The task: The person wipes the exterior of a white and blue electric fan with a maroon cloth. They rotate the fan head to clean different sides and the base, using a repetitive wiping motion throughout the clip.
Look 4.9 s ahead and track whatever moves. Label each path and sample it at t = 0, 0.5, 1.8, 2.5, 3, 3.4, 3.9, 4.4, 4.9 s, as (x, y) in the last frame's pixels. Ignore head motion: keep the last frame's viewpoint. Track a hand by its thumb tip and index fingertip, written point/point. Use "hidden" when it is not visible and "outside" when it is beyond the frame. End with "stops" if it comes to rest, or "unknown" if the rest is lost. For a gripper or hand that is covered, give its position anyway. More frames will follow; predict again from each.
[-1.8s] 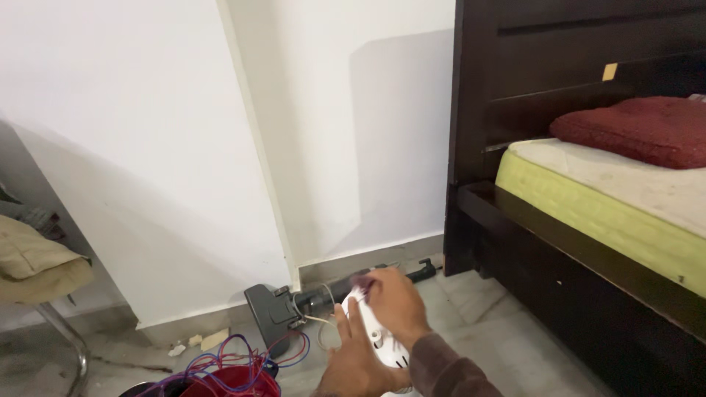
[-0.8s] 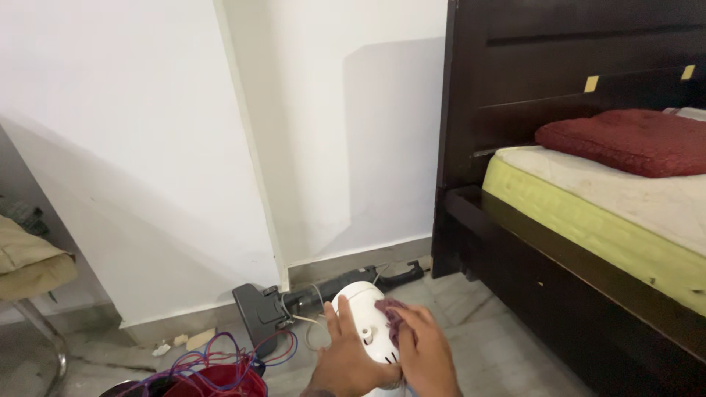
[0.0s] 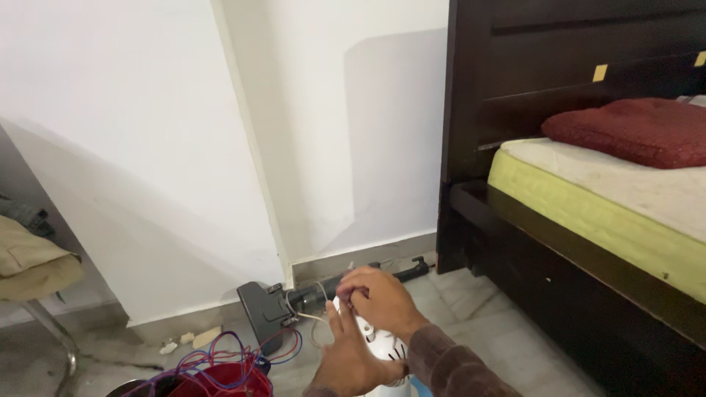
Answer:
white and blue electric fan: (377, 344) (370, 334) (372, 332) (370, 330) (375, 340) (375, 339) (376, 334) (372, 331) (373, 328)
maroon cloth: (353, 291) (365, 287) (370, 278) (372, 280) (348, 291) (344, 294) (348, 285) (371, 305) (372, 277)
right hand: (358, 294)/(342, 290) (376, 291)/(363, 280) (379, 278)/(373, 277) (379, 281)/(379, 272) (355, 291)/(340, 289) (357, 290)/(340, 293) (364, 284)/(347, 288) (387, 310)/(373, 315) (381, 278)/(374, 268)

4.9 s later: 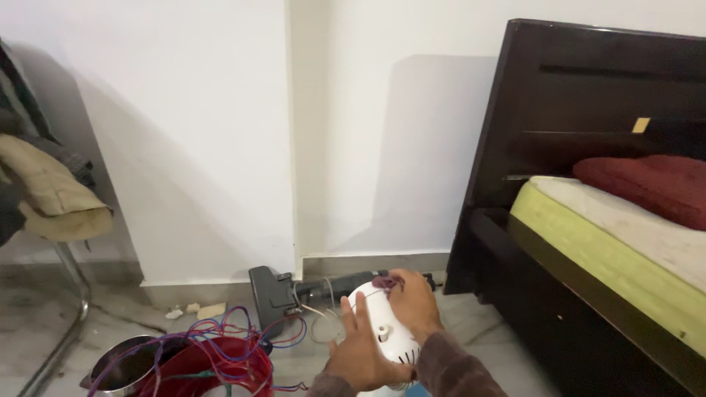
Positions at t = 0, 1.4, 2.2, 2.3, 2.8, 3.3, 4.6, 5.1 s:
maroon cloth: (388, 283) (395, 289) (387, 316) (398, 327) (366, 290) (365, 279) (388, 306) (406, 238)
right hand: (397, 286)/(392, 275) (407, 297)/(398, 283) (400, 315)/(382, 302) (413, 331)/(398, 315) (375, 283)/(364, 278) (376, 281)/(360, 279) (409, 317)/(391, 306) (407, 255)/(408, 231)

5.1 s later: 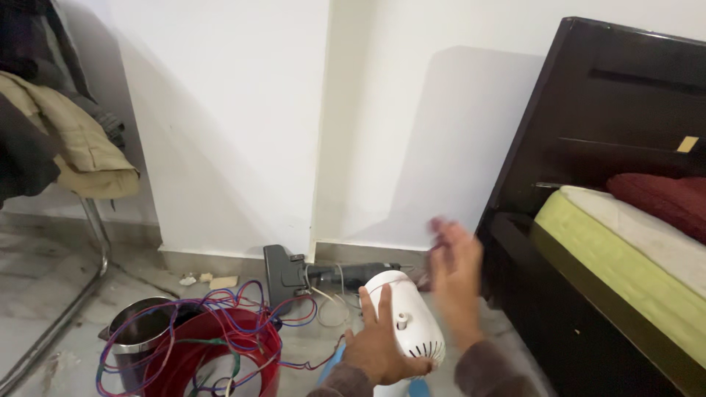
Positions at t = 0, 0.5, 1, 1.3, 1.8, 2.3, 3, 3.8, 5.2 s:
white and blue electric fan: (405, 324) (403, 328) (406, 328) (407, 326) (399, 322) (394, 321) (403, 317) (410, 338) (407, 347)
maroon cloth: (438, 234) (423, 313) (386, 276) (403, 273) (412, 301) (412, 302) (436, 340) outside outside
left hand: (430, 372)/(377, 285) (435, 373)/(379, 284) (434, 367)/(381, 285) (434, 374)/(382, 287) (429, 367)/(380, 287) (408, 376)/(376, 285) (422, 325)/(388, 278) (436, 315)/(400, 267) (432, 329)/(402, 282)
right hand: (438, 251)/(440, 228) (426, 329)/(412, 308) (397, 279)/(382, 274) (413, 278)/(402, 269) (425, 320)/(414, 300) (422, 317)/(416, 296) (436, 353)/(445, 330) outside/(426, 389) (422, 373)/(424, 359)

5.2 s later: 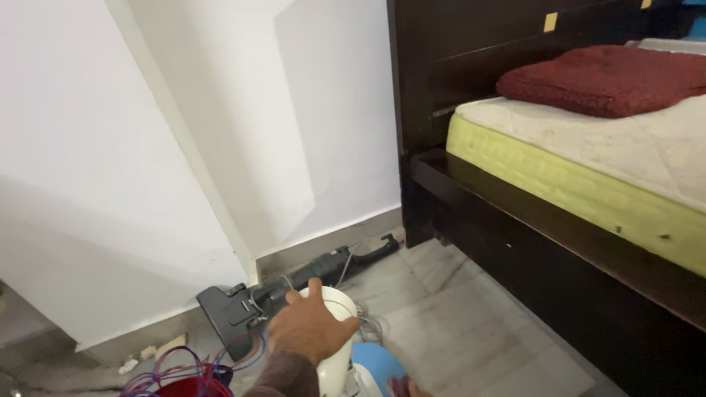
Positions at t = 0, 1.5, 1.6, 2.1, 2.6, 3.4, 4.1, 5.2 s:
white and blue electric fan: (338, 353) (334, 358) (335, 360) (336, 364) (335, 363) (336, 363) (336, 363) (325, 361)
maroon cloth: (398, 386) (361, 381) (365, 385) (367, 385) (361, 371) (359, 371) (362, 378) (349, 332)
left hand: (355, 324)/(314, 286) (356, 321)/(313, 287) (356, 321)/(311, 287) (355, 321)/(313, 287) (353, 324)/(313, 289) (356, 322)/(313, 290) (354, 322)/(312, 288) (335, 290)/(309, 286)
right hand: (387, 352)/(386, 336) outside/(367, 359) outside/(369, 366) (353, 395)/(361, 359) (353, 387)/(363, 354) (353, 385)/(362, 351) (358, 389)/(366, 357) (349, 323)/(353, 325)

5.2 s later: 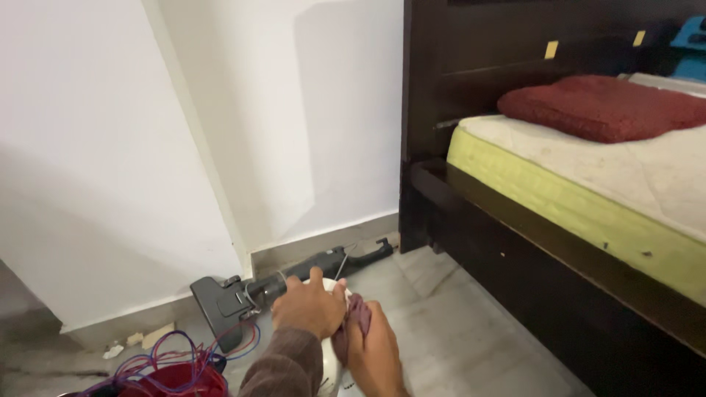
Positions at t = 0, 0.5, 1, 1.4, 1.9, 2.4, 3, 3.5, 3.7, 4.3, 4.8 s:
white and blue electric fan: (329, 348) (318, 342) (339, 306) (337, 339) (339, 333) (346, 337) (327, 327) (346, 338) (353, 323) (348, 317) (343, 312)
maroon cloth: (353, 322) (341, 334) (341, 340) (347, 286) (362, 367) (373, 382) (389, 329) (406, 257) (350, 269) (329, 272) (386, 289)
left hand: (343, 281)/(316, 276) (336, 286)/(319, 270) (323, 291)/(317, 274) (325, 293)/(317, 275) (336, 294)/(312, 272) (342, 290)/(300, 292) (287, 295)/(293, 325) (351, 335)/(316, 296) (368, 357)/(321, 303) (365, 351)/(318, 305) (361, 345)/(316, 305)
right hand: (354, 313)/(356, 316) (343, 330)/(349, 311) (339, 329)/(350, 320) (343, 284)/(352, 283) (351, 349)/(359, 336) (359, 369)/(369, 347) (382, 323)/(388, 305) (396, 248)/(413, 242) (352, 271)/(354, 255) (340, 273)/(330, 272) (393, 307)/(386, 286)

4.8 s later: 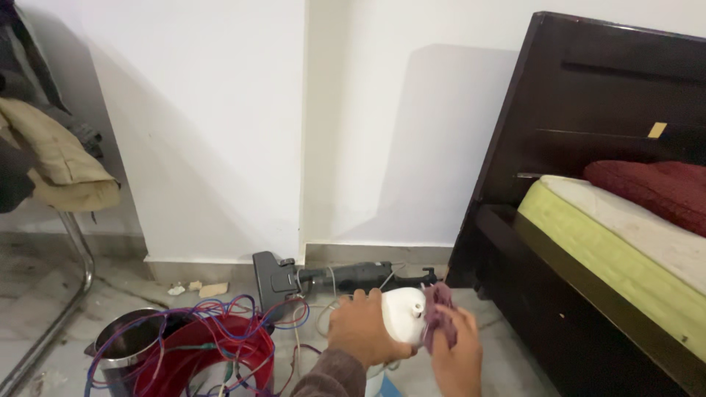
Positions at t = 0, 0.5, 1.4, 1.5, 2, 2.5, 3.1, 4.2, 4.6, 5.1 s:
white and blue electric fan: (399, 320) (392, 316) (384, 326) (391, 315) (408, 314) (415, 318) (402, 313) (385, 324) (388, 333) (369, 338)
maroon cloth: (439, 313) (406, 336) (409, 345) (372, 339) (371, 315) (356, 308) (365, 331) (436, 298) (398, 291) (365, 294)
left hand: (411, 356)/(375, 306) (401, 363)/(369, 307) (381, 374)/(348, 301) (381, 368)/(350, 304) (384, 370)/(353, 302) (386, 365)/(349, 303) (384, 369)/(348, 304) (385, 376)/(343, 303) (381, 387)/(354, 309) (377, 376)/(348, 301)
right hand: (442, 333)/(440, 311) (412, 360)/(405, 334) (406, 365)/(408, 337) (382, 357)/(380, 333) (372, 339)/(370, 316) (356, 328)/(352, 315) (367, 358)/(360, 336) (433, 312)/(434, 299) (398, 290)/(393, 297) (373, 314)/(370, 309)

